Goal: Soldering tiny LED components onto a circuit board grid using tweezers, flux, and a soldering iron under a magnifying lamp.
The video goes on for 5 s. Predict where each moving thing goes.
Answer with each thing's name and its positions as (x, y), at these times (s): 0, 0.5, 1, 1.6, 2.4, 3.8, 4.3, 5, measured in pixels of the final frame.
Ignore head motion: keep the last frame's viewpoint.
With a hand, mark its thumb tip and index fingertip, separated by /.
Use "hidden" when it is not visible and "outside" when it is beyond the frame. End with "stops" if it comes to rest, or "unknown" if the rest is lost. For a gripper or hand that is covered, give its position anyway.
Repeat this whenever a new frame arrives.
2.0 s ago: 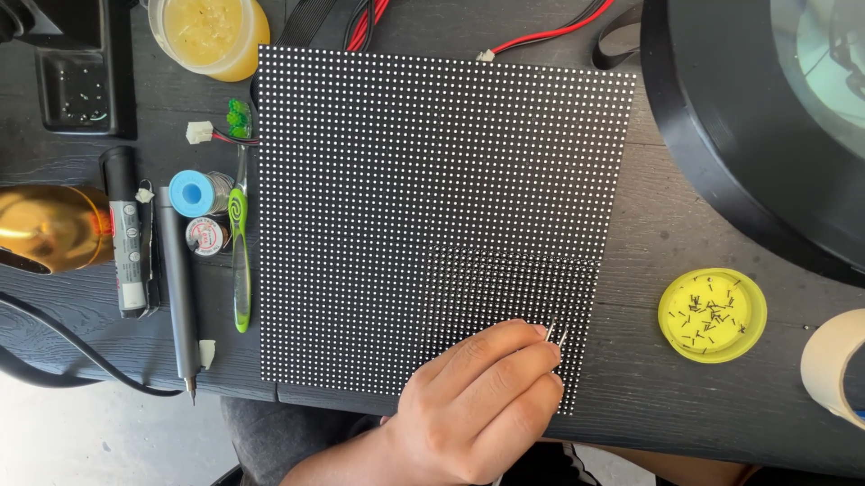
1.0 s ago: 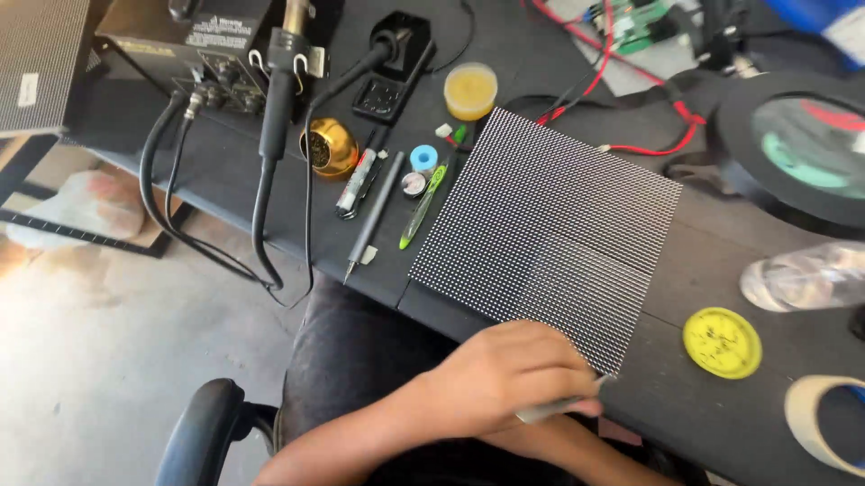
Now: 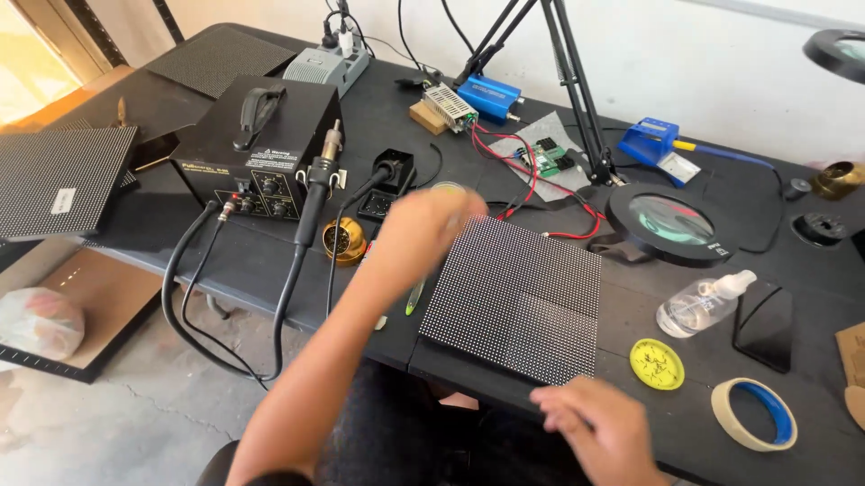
metal tweezers: (476, 219) (447, 174) (583, 270) (598, 295) (601, 300) (598, 302) (599, 299) (573, 279)
round tub of amber flux: (450, 197) (448, 200) (589, 313) (610, 342) (602, 346) (601, 348) (601, 347) (637, 341)
left hand: (471, 230)/(484, 230) (455, 218)/(451, 185) (599, 320)/(602, 266) (618, 299)/(627, 285) (608, 303)/(613, 292) (607, 301)/(614, 292) (606, 298)/(612, 291) (583, 283)/(584, 279)
right hand: (554, 409)/(534, 404) (602, 353)/(611, 331) (594, 349)/(651, 288) (607, 326)/(653, 290) (595, 327)/(632, 291) (592, 325)/(630, 290) (591, 326)/(630, 289) (612, 317)/(658, 288)

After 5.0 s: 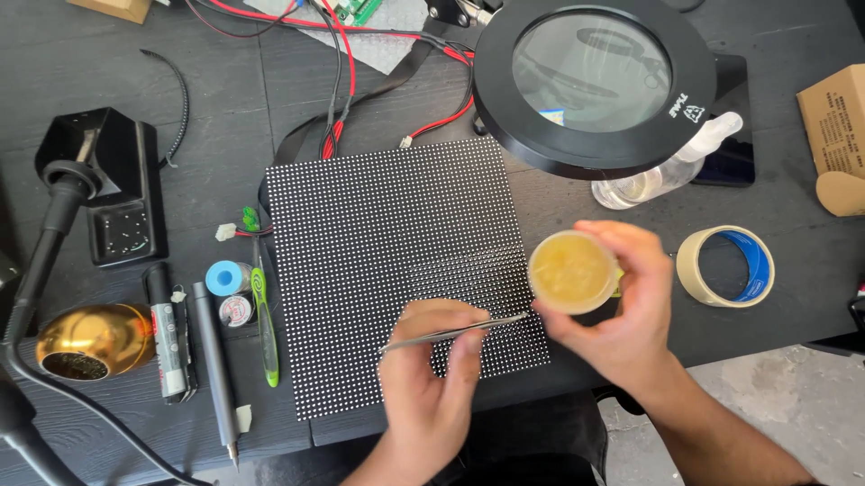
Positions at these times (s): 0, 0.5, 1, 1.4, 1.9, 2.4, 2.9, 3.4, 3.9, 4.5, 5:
metal tweezers: (453, 332) (407, 318) (472, 385) (468, 349) (474, 350) (466, 353) (442, 353) (383, 344) (350, 394) (504, 346) (576, 323)
round tub of amber flux: (573, 271) (552, 255) (558, 246) stops
black magnifying lamp: (593, 76) (593, 76) (593, 76) (593, 76) (593, 76) (593, 76) (593, 76) (593, 76) (463, 215) (485, 197) (485, 197)
square LED matrix panel: (406, 274) (383, 276) stops
left hand: (472, 330)/(470, 322) (426, 325)/(428, 314) (485, 359)/(479, 359) (483, 321)/(473, 325) (485, 313)/(483, 317) (482, 320)/(476, 326) (461, 332)/(456, 333) (390, 351)/(388, 344) (322, 432)/(333, 405) outside/(448, 484) (197, 333)/(195, 292)
right hand: (535, 306)/(590, 241) (531, 289)/(579, 215) (526, 325)/(522, 309) (503, 318)/(492, 282) (509, 313)/(488, 287) (509, 318)/(484, 296) (532, 336)/(520, 316) (617, 210)/(665, 188) (449, 356)/(457, 370) (489, 405)/(484, 384) (609, 344)/(600, 329)

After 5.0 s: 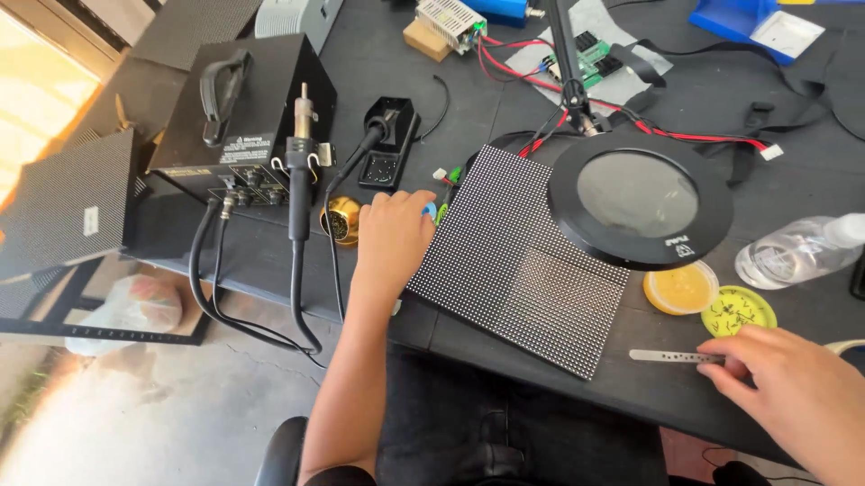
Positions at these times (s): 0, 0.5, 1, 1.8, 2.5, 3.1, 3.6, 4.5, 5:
metal tweezers: (679, 356) (717, 346) stops
blue solder wire spool: (430, 211) (468, 232) (643, 343) (655, 324) (645, 339) (654, 365) (655, 354) (665, 341) (667, 339)
black soldering iron: (362, 149) (362, 149) (362, 149) (376, 241) (477, 332) (489, 351) (418, 334) (301, 242) (305, 227)
left hand: (421, 216)/(429, 195) (461, 260)/(475, 226) (424, 236)/(434, 201) (390, 247)/(395, 231) (470, 301)/(474, 291) (484, 310)/(488, 301) (421, 305)/(420, 292) (297, 230)/(300, 229) (311, 219)/(314, 221)
right hand: (706, 366)/(702, 356) (657, 377)/(663, 323) (642, 360)/(623, 328) (641, 329)/(653, 307) (625, 300)/(628, 294) (630, 311)/(634, 305) (617, 309)/(620, 304) (631, 311)/(630, 312) (641, 315)/(640, 316)

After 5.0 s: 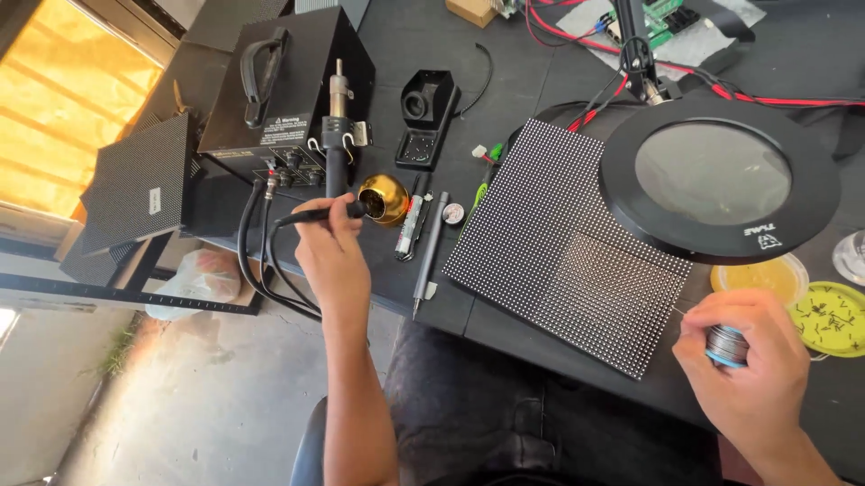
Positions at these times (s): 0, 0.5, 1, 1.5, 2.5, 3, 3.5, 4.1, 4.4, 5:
blue solder wire spool: (727, 346) (722, 339) (719, 356) (713, 376) (717, 362) (716, 360) (719, 358) (716, 360) (718, 359) (730, 318)
black soldering iron: (338, 212) (453, 301) (559, 289) (569, 296) (564, 307) (568, 305) (567, 306) (567, 305) (567, 305) (560, 297)
left hand: (335, 208)/(339, 209) (422, 325)/(422, 301) (517, 300)/(526, 289) (519, 304)/(532, 298) (513, 314)/(526, 309) (516, 312)/(529, 307) (515, 314)/(528, 310) (516, 313)/(529, 308) (516, 313)/(529, 308) (507, 310)/(522, 299)
right hand: (695, 319)/(694, 322) (692, 308)/(704, 302) (685, 322)/(688, 314) (681, 335)/(689, 334) (687, 321)/(713, 307) (691, 319)/(715, 304) (694, 316)/(716, 301) (691, 318)/(709, 304) (693, 316)/(714, 302) (732, 307)/(731, 291)

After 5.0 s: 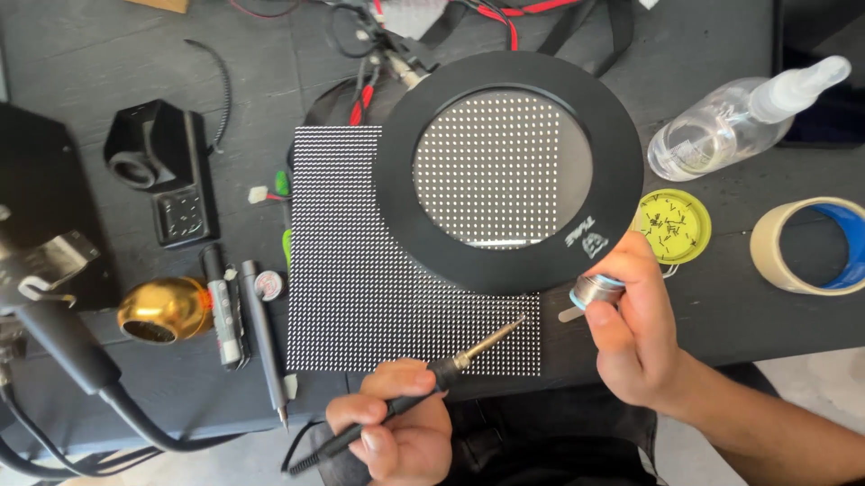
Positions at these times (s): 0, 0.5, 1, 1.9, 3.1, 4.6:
metal tweezers: (573, 313) (573, 313) (573, 313) (645, 332) (633, 325) hidden
blue solder wire spool: (596, 290) hidden hidden (492, 202) stops
black soldering iron: (416, 390) (296, 484) outside (336, 379) (434, 367) (459, 330)
left hand: (365, 435)/(375, 413) outside outside (325, 385)/(332, 365) (400, 404)/(446, 401) (452, 337)/(480, 340)
right hand: (594, 302)/(586, 280) (466, 277)/(482, 263) (488, 331)/(500, 337) (625, 338)/(611, 295) (551, 306)/(529, 309) (537, 320)/(508, 310)

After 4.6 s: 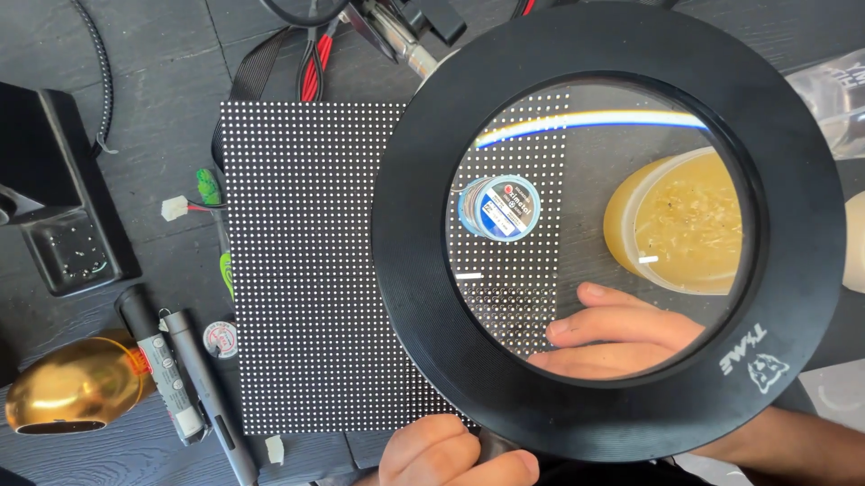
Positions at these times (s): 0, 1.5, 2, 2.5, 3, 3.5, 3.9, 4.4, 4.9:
left hand: (491, 469)/(524, 452) (518, 370)/(500, 352) (491, 417)/(511, 454) (504, 419)/(514, 457) (492, 422)/(528, 439) (493, 439)/(531, 445) (487, 433)/(532, 444) (489, 417)/(523, 440) (474, 445)/(528, 443)

